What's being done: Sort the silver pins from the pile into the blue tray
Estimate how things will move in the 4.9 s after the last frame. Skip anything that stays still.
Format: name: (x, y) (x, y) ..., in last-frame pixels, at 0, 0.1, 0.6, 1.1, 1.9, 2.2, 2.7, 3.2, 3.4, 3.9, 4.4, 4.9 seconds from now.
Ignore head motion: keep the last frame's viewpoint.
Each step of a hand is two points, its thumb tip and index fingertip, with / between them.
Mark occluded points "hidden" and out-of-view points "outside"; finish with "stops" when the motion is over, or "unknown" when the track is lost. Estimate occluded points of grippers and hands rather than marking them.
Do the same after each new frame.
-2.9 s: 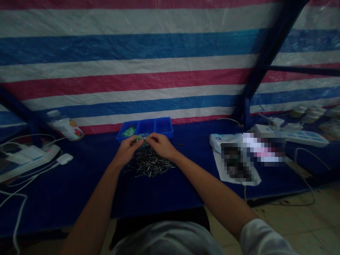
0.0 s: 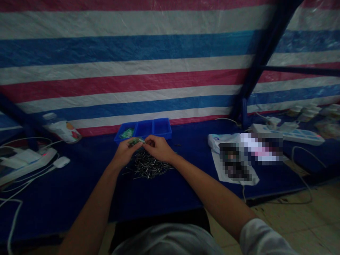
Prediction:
small clear bag of green parts: (136, 142) (135, 142) (122, 132) (128, 133) (124, 133) (126, 133) (127, 133) (127, 133) (127, 133) (127, 133) hidden hidden
small clear bag of green parts: hidden hidden (140, 147) (140, 147) (140, 147) (140, 147) (140, 147) (139, 147) (139, 148) (136, 141) (138, 135) (140, 137)
left hand: (143, 143)/(143, 142) (143, 142)/(142, 142) (121, 132)/(124, 131) (125, 139)/(128, 135) (116, 135)/(119, 132) (119, 134)/(120, 132) (123, 135)/(122, 133) (135, 150)/(139, 146) (137, 151)/(140, 153) (139, 143)/(137, 135) (139, 140)/(135, 134) (142, 142)/(140, 138)
right hand: (143, 145)/(143, 145) (143, 144)/(143, 144) (147, 152)/(148, 148) (149, 152)/(149, 151) (151, 151)/(147, 150) (151, 152)/(147, 151) (152, 150)/(146, 147) (149, 151)/(146, 151) (148, 153)/(144, 155) (146, 148)/(136, 139) (141, 144)/(141, 138) (143, 142)/(145, 145)

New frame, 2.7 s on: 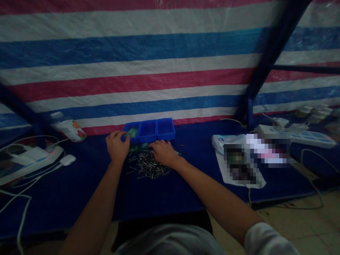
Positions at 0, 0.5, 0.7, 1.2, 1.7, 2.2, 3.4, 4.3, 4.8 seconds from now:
small clear bag of green parts: (143, 147) (143, 147) (143, 148) (140, 141) (143, 135) (144, 136) (145, 136) (144, 135) (143, 138)
left hand: (127, 135)/(126, 132) (139, 150)/(143, 146) (141, 151)/(144, 152) (143, 143)/(141, 135) (143, 140)/(139, 134) (146, 142)/(144, 138) (145, 139)/(144, 138) stops
right hand: (155, 150)/(149, 147) (153, 151)/(149, 151) (151, 153)/(148, 155) (150, 148)/(140, 138) (145, 144)/(145, 138) (147, 142)/(149, 145) (147, 142)/(151, 146) (147, 142)/(151, 146) (145, 144)/(152, 147)

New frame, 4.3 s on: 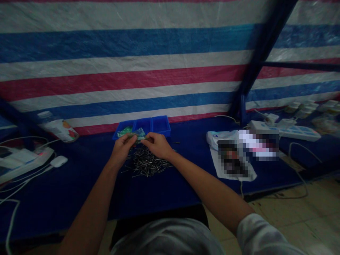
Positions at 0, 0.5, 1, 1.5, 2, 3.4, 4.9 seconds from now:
small clear bag of green parts: (139, 134) (138, 137) (138, 136) (119, 121) (124, 127) stops
left hand: (137, 137)/(137, 137) (138, 138)/(138, 139) (139, 138)/(138, 139) (123, 121)/(114, 114) (127, 126)/(121, 120) (133, 148)/(130, 146) (130, 148)/(129, 141)
right hand: (141, 141)/(146, 144) (139, 143)/(147, 146) (139, 144)/(147, 146) (137, 154)/(141, 147) (143, 154)/(143, 151) (137, 158)/(138, 153) (138, 153)/(137, 143)

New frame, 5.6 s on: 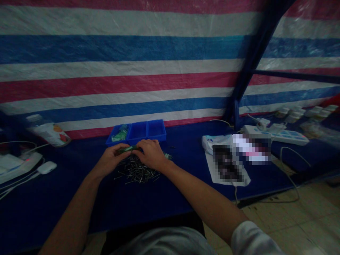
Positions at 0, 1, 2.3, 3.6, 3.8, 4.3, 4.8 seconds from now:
small clear bag of green parts: (126, 149) (127, 149) (120, 133) stops
small clear bag of green parts: (166, 156) (166, 156) (166, 156) (166, 156) (166, 156) (159, 154) (152, 151)
left hand: (132, 153)/(131, 148) (128, 148)/(128, 149) (115, 127)/(108, 122) (125, 162)/(126, 163) (125, 161)/(126, 163) (125, 147)/(126, 150) (126, 151)/(127, 152)
right hand: (132, 151)/(136, 150) (130, 151)/(137, 154) (134, 154)/(136, 155) (131, 166)/(133, 162) (133, 163)/(135, 162) (145, 143)/(144, 146) (148, 155)/(154, 149)

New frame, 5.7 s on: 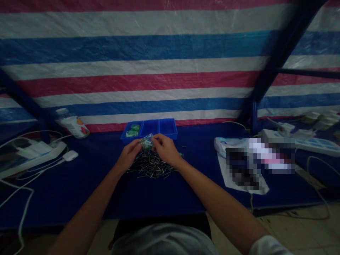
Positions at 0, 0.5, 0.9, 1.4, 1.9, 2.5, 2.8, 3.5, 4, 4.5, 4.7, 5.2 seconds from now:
small clear bag of green parts: (147, 142) (140, 146) (143, 143) (129, 127) (133, 130) (129, 119) (132, 130) (132, 130) (132, 130) (132, 130) (132, 130) hidden
small clear bag of green parts: (181, 155) (181, 155) (181, 155) (181, 155) (181, 155) (181, 155) (181, 155) (174, 151) (150, 139) (149, 138) (149, 137) (134, 127)
left hand: (143, 143)/(146, 142) (144, 148)/(142, 150) (139, 147)/(141, 143) (121, 127)/(126, 123) (135, 132)/(133, 129) (127, 122)/(128, 121) (126, 134)/(131, 132) (164, 147)/(165, 142) (156, 143)/(154, 142) (153, 143)/(151, 145) (146, 138)/(151, 138) (128, 123)/(134, 125)
right hand: (152, 139)/(150, 141) (144, 148)/(144, 150) (147, 145)/(144, 143) (161, 140)/(155, 138) (166, 154)/(169, 147) (171, 154)/(170, 149) (172, 161)/(169, 151) (176, 146)/(165, 142) (155, 140)/(154, 140) (154, 140)/(154, 140) (157, 142)/(152, 136) (164, 141)/(157, 136)

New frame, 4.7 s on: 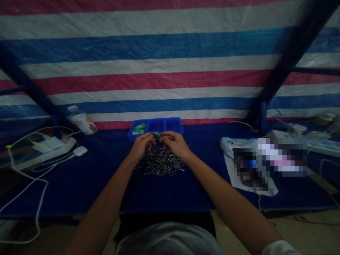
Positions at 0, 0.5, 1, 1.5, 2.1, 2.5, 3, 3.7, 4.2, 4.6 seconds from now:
small clear bag of green parts: (156, 135) (141, 124) (142, 128) stops
silver pin: hidden hidden hidden hidden hidden hidden (155, 143) (154, 145) (160, 136) (174, 135)
left hand: (153, 136)/(158, 136) (136, 121)/(140, 123) (139, 124)/(137, 125) (142, 128)/(143, 127) (147, 143)/(147, 142) (147, 144)/(148, 143) (155, 144)/(156, 142) (156, 144)/(152, 151) (148, 142)/(149, 131) (146, 142)/(148, 139)
right hand: (163, 140)/(158, 134) (170, 140)/(163, 134) (162, 152)/(159, 147) (162, 151)/(159, 150) (164, 150)/(158, 150) (165, 151)/(158, 150) (162, 145)/(154, 143) (157, 149)/(151, 142) (163, 133)/(161, 131) (178, 128)/(179, 135)

